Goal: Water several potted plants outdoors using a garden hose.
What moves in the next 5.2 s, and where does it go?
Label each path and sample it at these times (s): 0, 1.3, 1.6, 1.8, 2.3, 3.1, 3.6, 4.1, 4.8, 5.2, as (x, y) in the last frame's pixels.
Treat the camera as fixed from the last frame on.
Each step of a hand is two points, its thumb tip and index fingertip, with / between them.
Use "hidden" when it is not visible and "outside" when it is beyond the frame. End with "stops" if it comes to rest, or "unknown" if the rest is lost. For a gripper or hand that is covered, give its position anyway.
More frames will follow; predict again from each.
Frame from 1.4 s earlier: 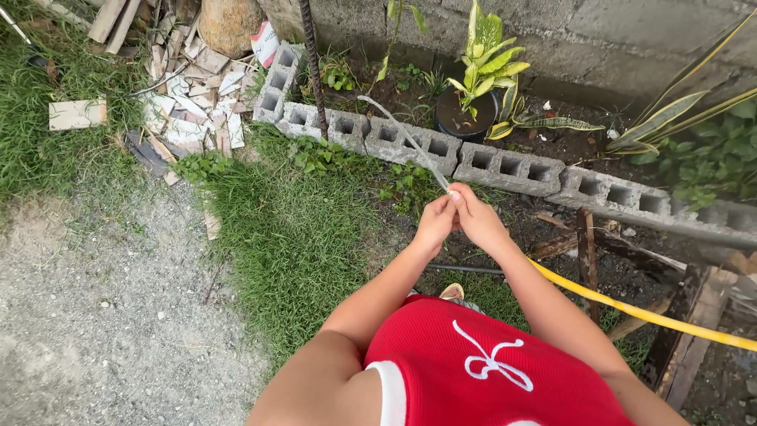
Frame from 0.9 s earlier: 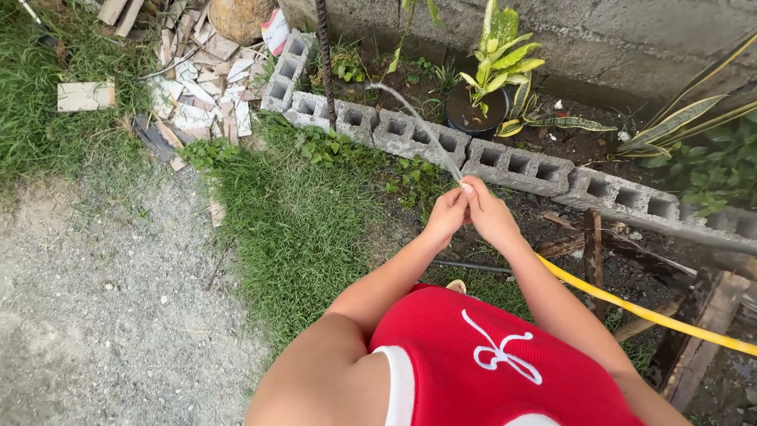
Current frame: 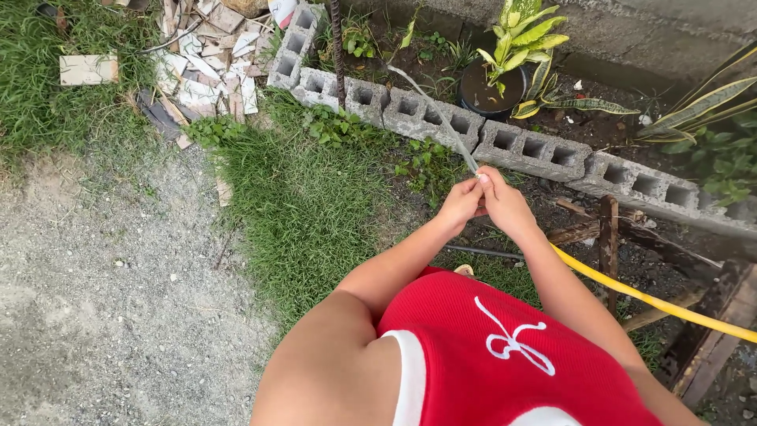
yellow garden hose: (645, 298) (627, 292) (627, 292) (628, 292) (628, 295) stops
left hand: (483, 182)/(494, 187) (481, 188)/(491, 194) (481, 189)/(491, 195) (481, 190)/(490, 197) (478, 193)/(488, 199) stops
right hand: (483, 178)/(481, 171) (481, 185)/(478, 178) (481, 185)/(478, 179) (480, 186)/(477, 179) (479, 189)/(477, 182) stops

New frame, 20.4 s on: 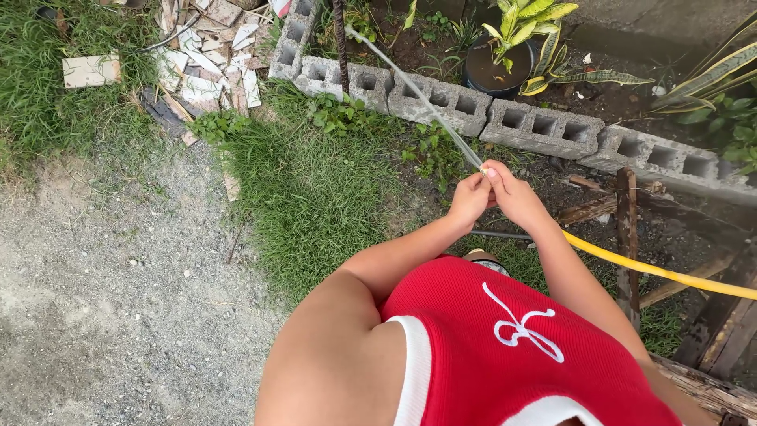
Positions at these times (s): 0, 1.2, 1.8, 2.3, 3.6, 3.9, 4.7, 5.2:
yellow garden hose: (651, 270) (648, 277) (654, 284) (687, 316) (731, 334) (726, 335) outside outside
left hand: (490, 174)/(499, 179) (493, 182)/(501, 191) (505, 180)/(515, 194) (570, 177)/(579, 174) (575, 163)/(571, 161) (569, 167)/(567, 165) (581, 164)/(578, 162) (575, 164)/(572, 163)
right hand: (491, 173)/(487, 165) (497, 180)/(493, 173) (511, 180)/(509, 172) (561, 197)/(581, 179) (560, 201)/(584, 186) (556, 205)/(579, 189) (563, 203)/(579, 189) (559, 203)/(570, 190)

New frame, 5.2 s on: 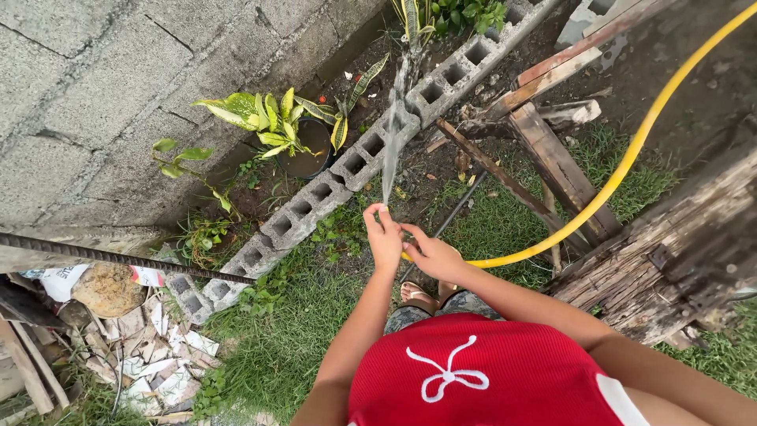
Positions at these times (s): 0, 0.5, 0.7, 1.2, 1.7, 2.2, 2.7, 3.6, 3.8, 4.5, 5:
yellow garden hose: (622, 172) (611, 188) (604, 196) (607, 196) (609, 194) (610, 191) (614, 188) (620, 179) (618, 179) (598, 203) (559, 235)

